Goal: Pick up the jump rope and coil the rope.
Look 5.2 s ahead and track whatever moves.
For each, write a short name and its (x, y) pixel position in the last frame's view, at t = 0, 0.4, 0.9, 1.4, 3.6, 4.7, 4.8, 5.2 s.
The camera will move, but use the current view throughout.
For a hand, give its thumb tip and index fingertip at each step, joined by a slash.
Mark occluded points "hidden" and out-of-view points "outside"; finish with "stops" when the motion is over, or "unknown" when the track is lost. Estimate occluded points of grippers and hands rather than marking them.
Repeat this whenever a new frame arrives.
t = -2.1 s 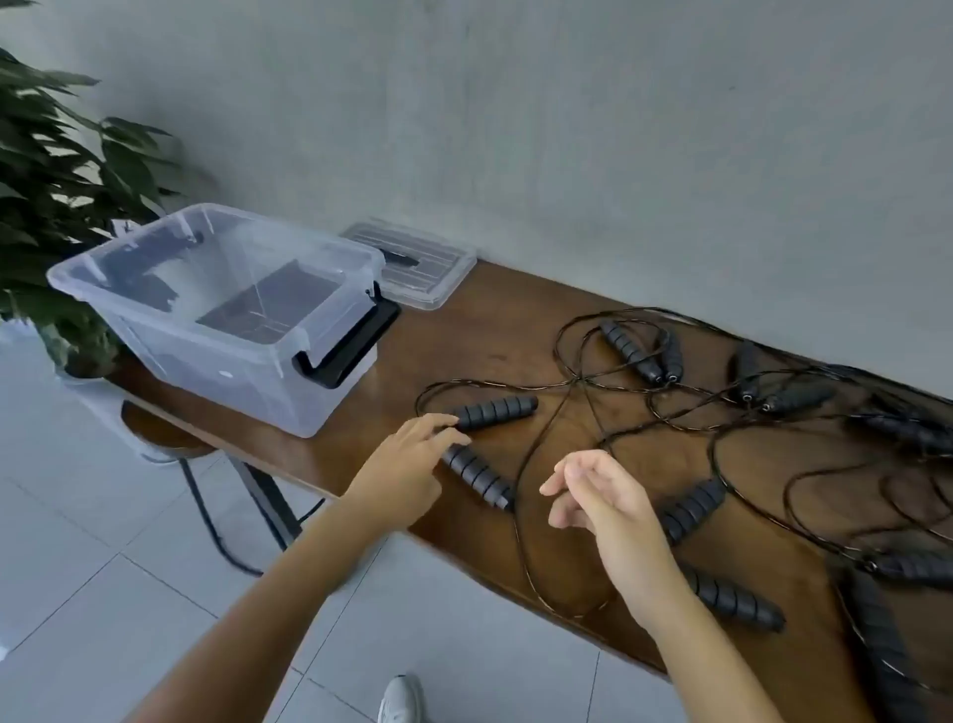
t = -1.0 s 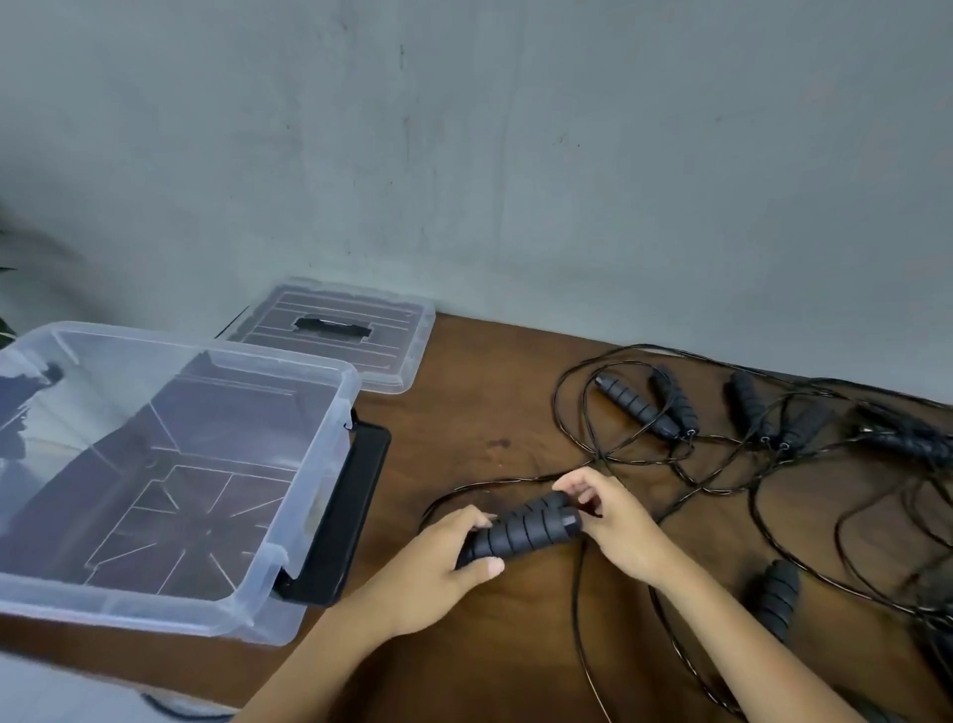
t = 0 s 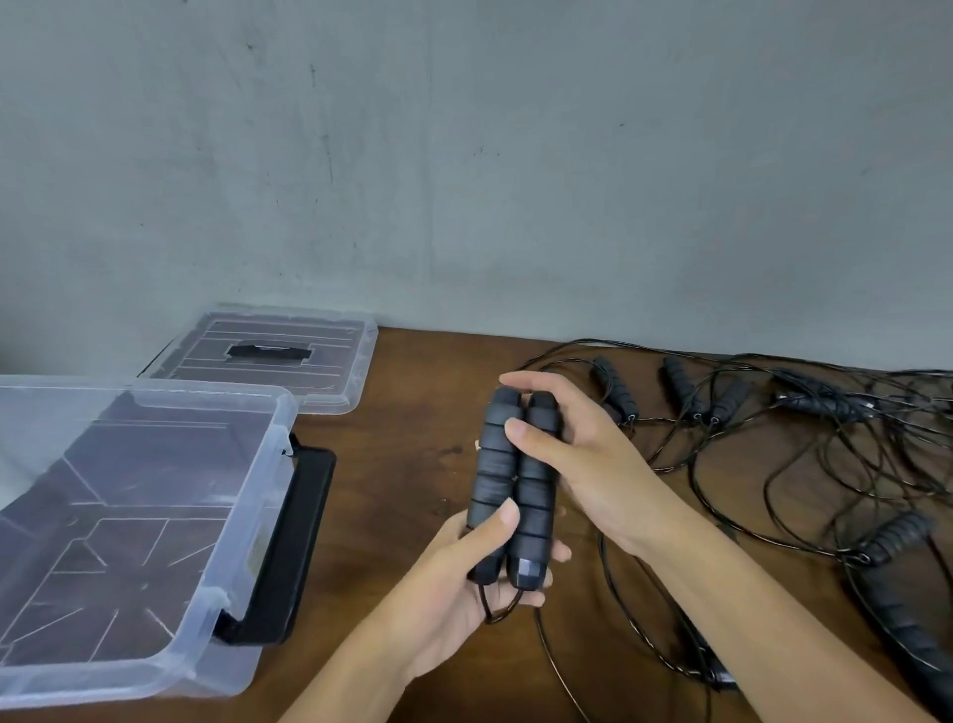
black jump rope with foam handles: (515, 486) (480, 484) (444, 456) (458, 423) (663, 433) (584, 429) (582, 436) (576, 450)
left hand: (528, 495)/(556, 504) (525, 524)/(530, 526) (488, 492)/(501, 497) (503, 447)/(516, 452) (708, 525)/(676, 494) (610, 471)/(574, 471) (611, 479)/(563, 478) (601, 487)/(533, 483)
right hand: (506, 426)/(501, 384) (509, 433)/(483, 423) (455, 619)/(442, 591) (573, 541)/(589, 545) (656, 461)/(685, 488) (624, 460)/(642, 456) (616, 461)/(648, 456) (594, 463)/(628, 442)

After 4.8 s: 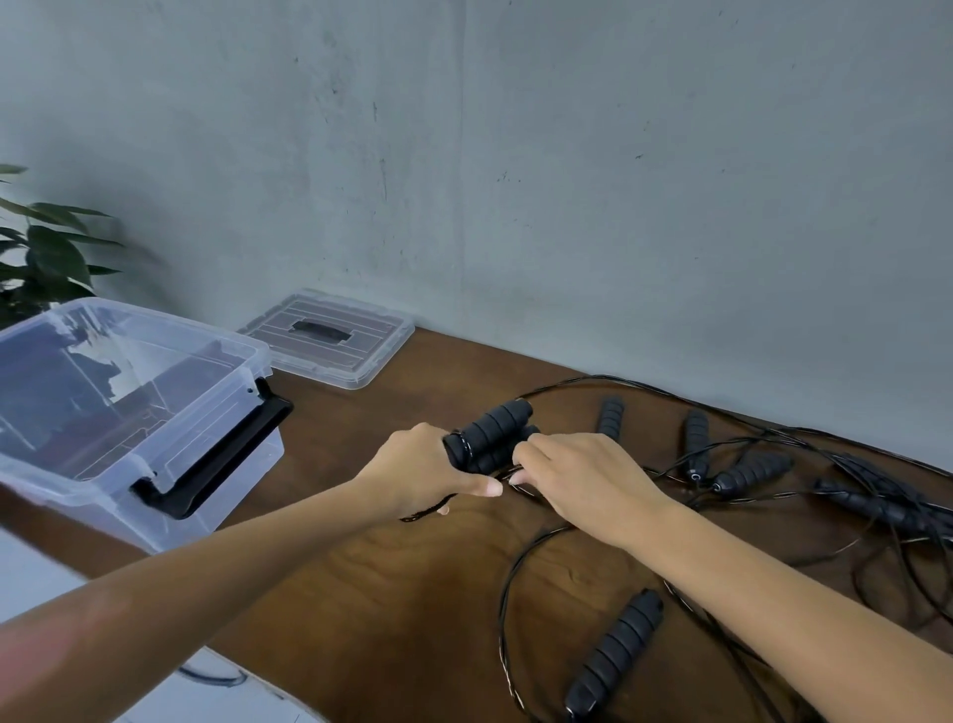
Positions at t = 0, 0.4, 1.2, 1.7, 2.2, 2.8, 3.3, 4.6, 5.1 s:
black jump rope with foam handles: (485, 440) (472, 450) (456, 451) (415, 365) (376, 350) (404, 361) (425, 388) (393, 342) (439, 387)
left hand: (501, 488)/(465, 476) (489, 492)/(427, 470) (429, 480)/(389, 473) (400, 382)/(418, 403) (382, 354)/(383, 375) (410, 385)/(394, 391) (399, 421)/(378, 400) (407, 355)/(413, 389) (428, 421)/(412, 421)
right hand: (520, 475)/(546, 477) (488, 467)/(536, 459) (464, 405)/(466, 419) (456, 402)/(442, 421) (449, 393)/(446, 395) (481, 369)/(482, 364) (493, 320)/(471, 327) (515, 324)/(492, 338) unknown

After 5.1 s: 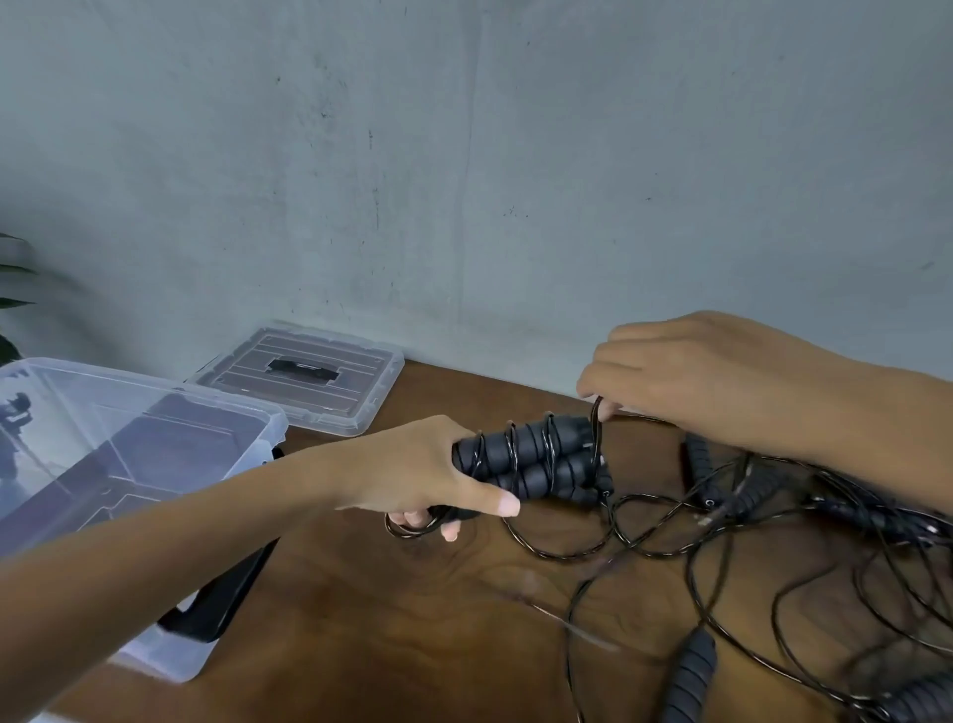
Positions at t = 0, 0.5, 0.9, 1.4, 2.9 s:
black jump rope with foam handles: (521, 464) (534, 517) (545, 510) (521, 502) (437, 451)
left hand: (516, 504)/(494, 503) (497, 555)/(482, 517) (505, 525)/(520, 459) (499, 552)/(521, 457) (373, 449)/(466, 453)

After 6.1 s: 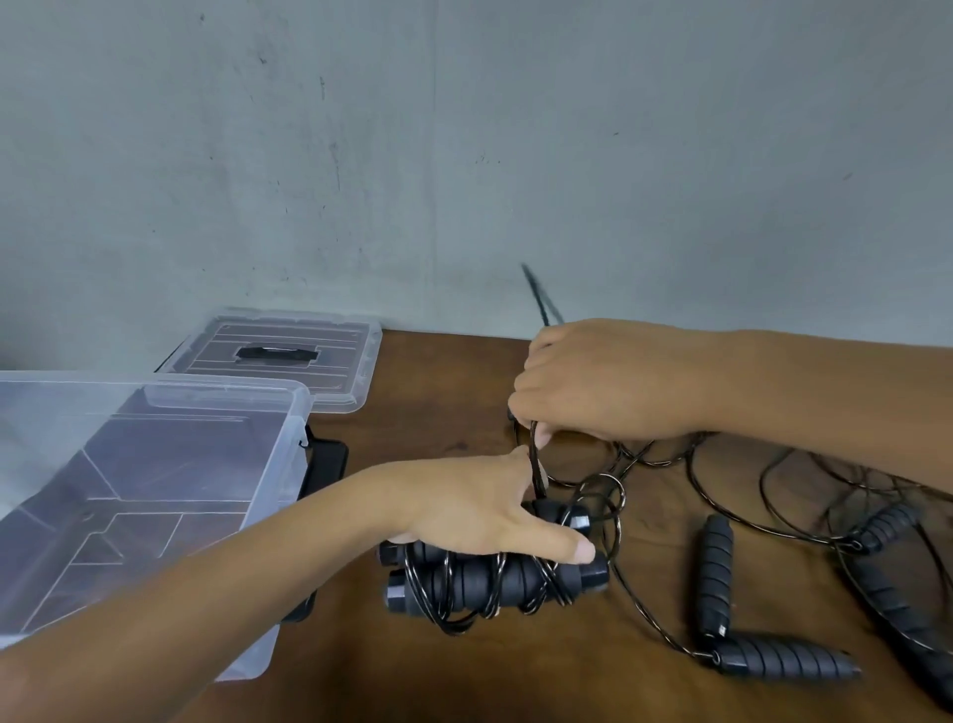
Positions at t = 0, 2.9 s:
black jump rope with foam handles: (491, 569) (525, 560)
left hand: (582, 538)/(553, 513) (599, 466)/(605, 465)
right hand: (524, 426)/(543, 420) (565, 454)/(550, 461)

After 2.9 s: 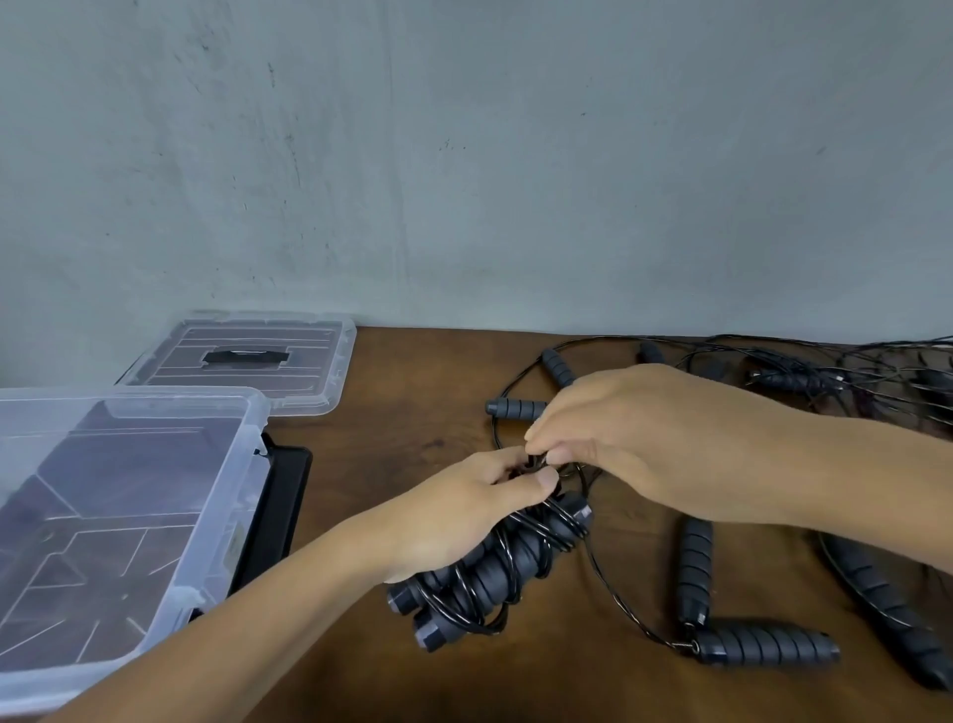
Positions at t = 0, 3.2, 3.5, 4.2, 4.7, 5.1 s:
black jump rope with foam handles: (488, 566) (594, 560) (607, 566) (597, 561) (589, 539) (573, 528)
left hand: (562, 465)/(572, 462) (508, 417)/(543, 413) (479, 475)/(533, 380) (503, 478)/(556, 362) (537, 466)/(593, 447) (561, 455)/(579, 434)
right hand: (527, 454)/(514, 461) (630, 456)/(587, 420) (641, 457)/(593, 428) (606, 463)/(574, 435) (581, 462)/(576, 422) (556, 456)/(552, 413)

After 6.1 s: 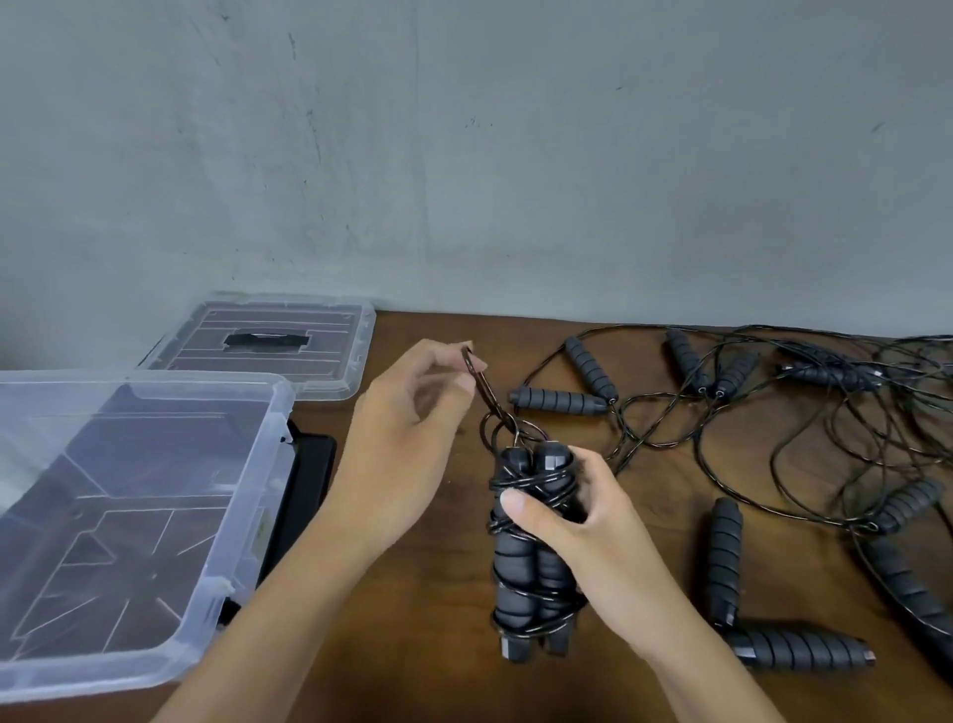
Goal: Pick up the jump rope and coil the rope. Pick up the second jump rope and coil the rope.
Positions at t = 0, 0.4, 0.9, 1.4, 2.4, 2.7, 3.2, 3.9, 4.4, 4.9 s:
black jump rope with foam handles: (536, 547) (500, 440) (432, 355) (422, 356) (427, 349) stops
black jump rope with foam handles: (575, 385) (575, 385) (575, 385) (575, 385) (582, 386) (575, 389) (579, 378) (680, 331) (749, 306) (761, 318)
left hand: (470, 379)/(490, 375) (388, 384)/(390, 371) (398, 398)/(399, 382) (406, 416)/(404, 401) (553, 385)/(530, 363) (558, 390)/(537, 400) (591, 366)/(577, 375) (743, 292)/(717, 321) (816, 303)/(819, 286) (852, 331)/(841, 292)
right hand: (504, 504)/(534, 453) (479, 382)/(498, 389) (412, 313)/(437, 332) (408, 310)/(442, 327) (609, 366)/(591, 367) (614, 379)/(587, 373) (616, 388)/(596, 378) (718, 327)/(706, 326) (773, 238)/(740, 244) (792, 244)/(751, 262)

